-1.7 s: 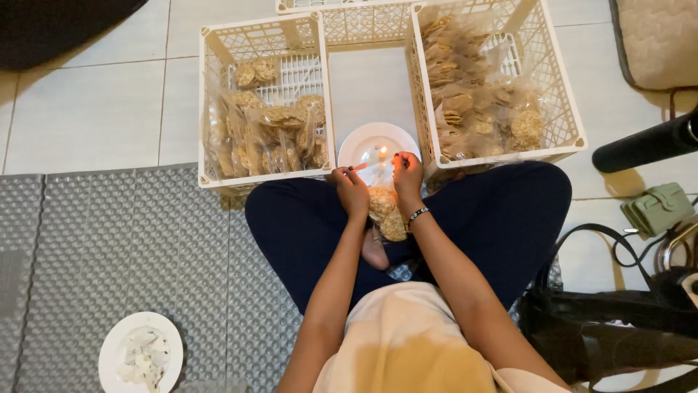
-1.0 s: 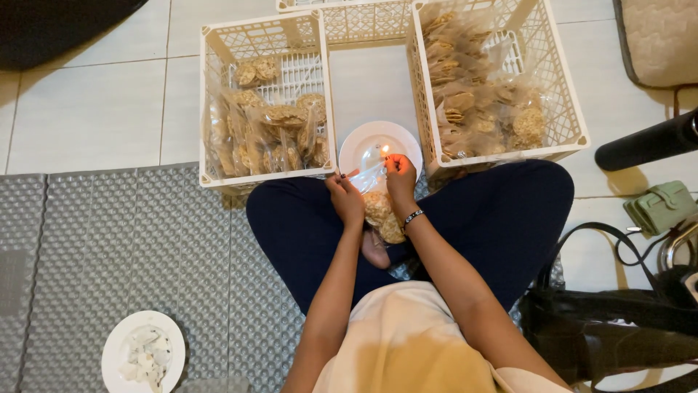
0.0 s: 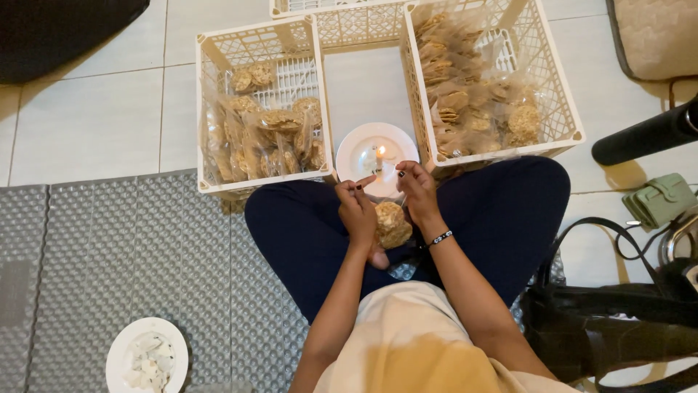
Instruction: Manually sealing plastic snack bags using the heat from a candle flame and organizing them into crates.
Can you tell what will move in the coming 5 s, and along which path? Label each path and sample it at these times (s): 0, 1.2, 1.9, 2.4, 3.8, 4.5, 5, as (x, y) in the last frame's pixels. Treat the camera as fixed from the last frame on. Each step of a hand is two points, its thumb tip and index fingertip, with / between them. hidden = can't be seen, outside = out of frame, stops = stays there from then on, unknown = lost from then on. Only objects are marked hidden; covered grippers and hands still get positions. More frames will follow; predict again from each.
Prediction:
clear plastic bag of round crackers: (390, 219) (390, 220) (392, 220) (390, 221) (394, 207) (391, 204) (387, 204)
left hand: (355, 185)/(356, 187) (356, 186)/(357, 189) (359, 188)/(360, 191) (354, 193)/(355, 193) (359, 161)/(360, 162) (353, 164)/(354, 166) (348, 168)/(349, 169)
right hand: (401, 172)/(398, 165) (409, 166)/(409, 166) (408, 168)/(410, 170) (420, 168)/(421, 165) (407, 153)/(404, 156) (404, 150)/(400, 156) (399, 153)/(394, 158)

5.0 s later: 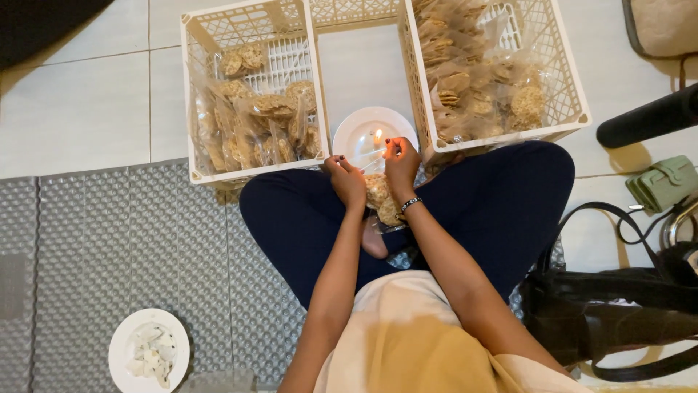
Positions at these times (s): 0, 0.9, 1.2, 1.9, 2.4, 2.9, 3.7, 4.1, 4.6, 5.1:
clear plastic bag of round crackers: (382, 194) (383, 193) (388, 197) (392, 203) (393, 202) (391, 202) (391, 204) (392, 206) (396, 201) (399, 200)
left hand: (341, 158)/(342, 159) (349, 149)/(350, 152) (353, 153)/(354, 152) (363, 170)/(364, 169) (361, 172)/(363, 172) (355, 172)/(359, 172) (365, 173)/(366, 172) (360, 171)/(362, 170) (393, 182)/(389, 189) (414, 192)/(411, 180)
right hand: (393, 142)/(388, 147) (402, 138)/(396, 145) (418, 142)/(408, 143) (392, 188)/(421, 121) (395, 192)/(417, 122) (398, 185)/(402, 146) (392, 180)/(393, 166) (406, 173)/(411, 153) (380, 197)/(402, 166) (410, 203)/(390, 212)

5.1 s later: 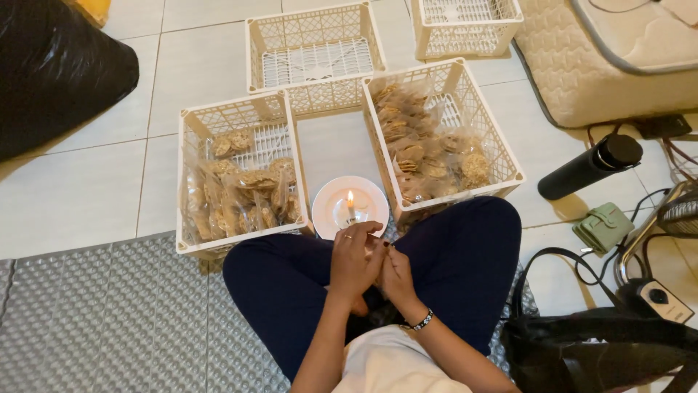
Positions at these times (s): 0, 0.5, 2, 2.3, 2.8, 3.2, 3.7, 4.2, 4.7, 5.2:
clear plastic bag of round crackers: (373, 251) (371, 271) (375, 267) (368, 268) (376, 275) (385, 293) (375, 278) (373, 273) (374, 268) (369, 260)
left hand: (385, 242)/(380, 231) (358, 260)/(357, 249) (357, 268)/(361, 260) (356, 274)/(358, 256) (349, 282)/(374, 261) (360, 260)/(367, 260) (354, 236)/(362, 236) (357, 232)/(361, 232) (353, 220)/(354, 222) (344, 217)/(347, 219)
right hand: (384, 255)/(367, 265) (387, 252)/(365, 247) (384, 260)/(374, 253) (385, 260)/(375, 254) (389, 259)/(380, 256) (382, 245)/(378, 251) (370, 227)/(369, 228) (375, 222)/(372, 221) (382, 214)/(381, 213) (376, 210)/(376, 210)

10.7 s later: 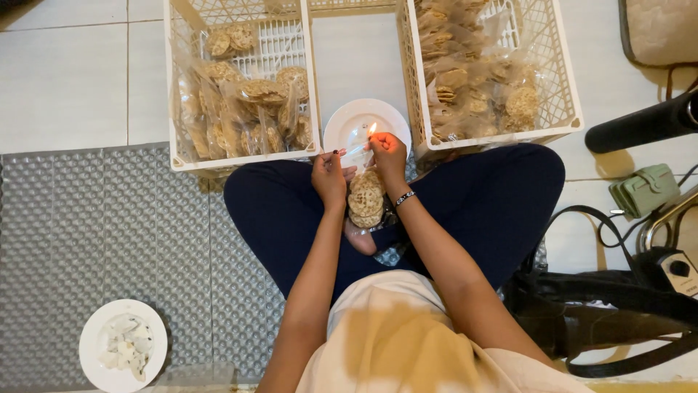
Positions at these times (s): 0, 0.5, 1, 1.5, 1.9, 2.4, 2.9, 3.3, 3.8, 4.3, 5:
clear plastic bag of round crackers: (365, 193) (368, 189) (372, 185) (375, 188) (389, 190) (401, 203) (399, 218) (385, 210) (342, 210) (336, 200) (337, 199)
left hand: (334, 153)/(338, 154) (342, 144)/(346, 147) (350, 139)/(352, 140) (356, 141)/(359, 142) (371, 176)/(374, 180) (382, 204)/(382, 201) (382, 209)/(382, 204) (365, 199)/(368, 200) (310, 191)/(313, 189) (292, 164)/(295, 169) (296, 168)/(297, 171)
right hand: (372, 141)/(370, 140) (382, 138)/(379, 135) (391, 132)/(389, 132) (401, 135)/(398, 133) (423, 185)/(418, 160) (396, 224)/(408, 186) (400, 222)/(412, 184) (409, 197)/(405, 198) (349, 172)/(343, 174) (330, 149)/(331, 153) (332, 148)/(331, 151)

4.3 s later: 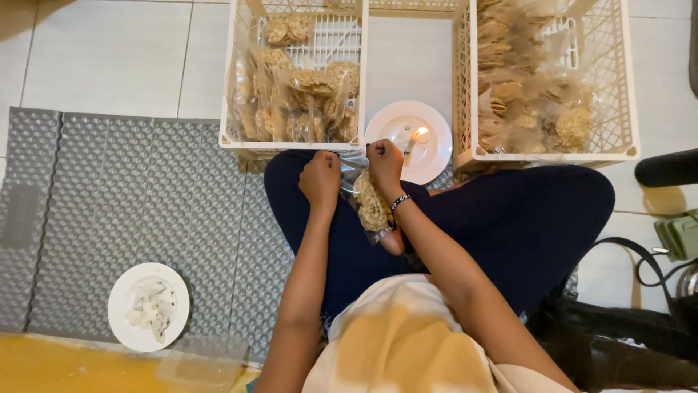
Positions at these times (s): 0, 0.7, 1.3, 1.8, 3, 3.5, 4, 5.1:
clear plastic bag of round crackers: (369, 200) (370, 198) (375, 197) (386, 196) (417, 193) (427, 196) (426, 200) (423, 204)
left hand: (332, 158)/(333, 164) (335, 162)/(334, 166) (341, 173)/(342, 173) (374, 188)/(374, 188) (426, 188)/(420, 183) (436, 186)/(427, 183) (441, 191)/(434, 188) (442, 191)/(426, 188)
right hand: (370, 148)/(370, 151) (372, 148)/(371, 150) (384, 154)/(381, 153) (397, 178)/(395, 179) (423, 182)/(420, 184) (432, 183)/(430, 185) (432, 186)/(430, 185) (430, 191)/(425, 191)

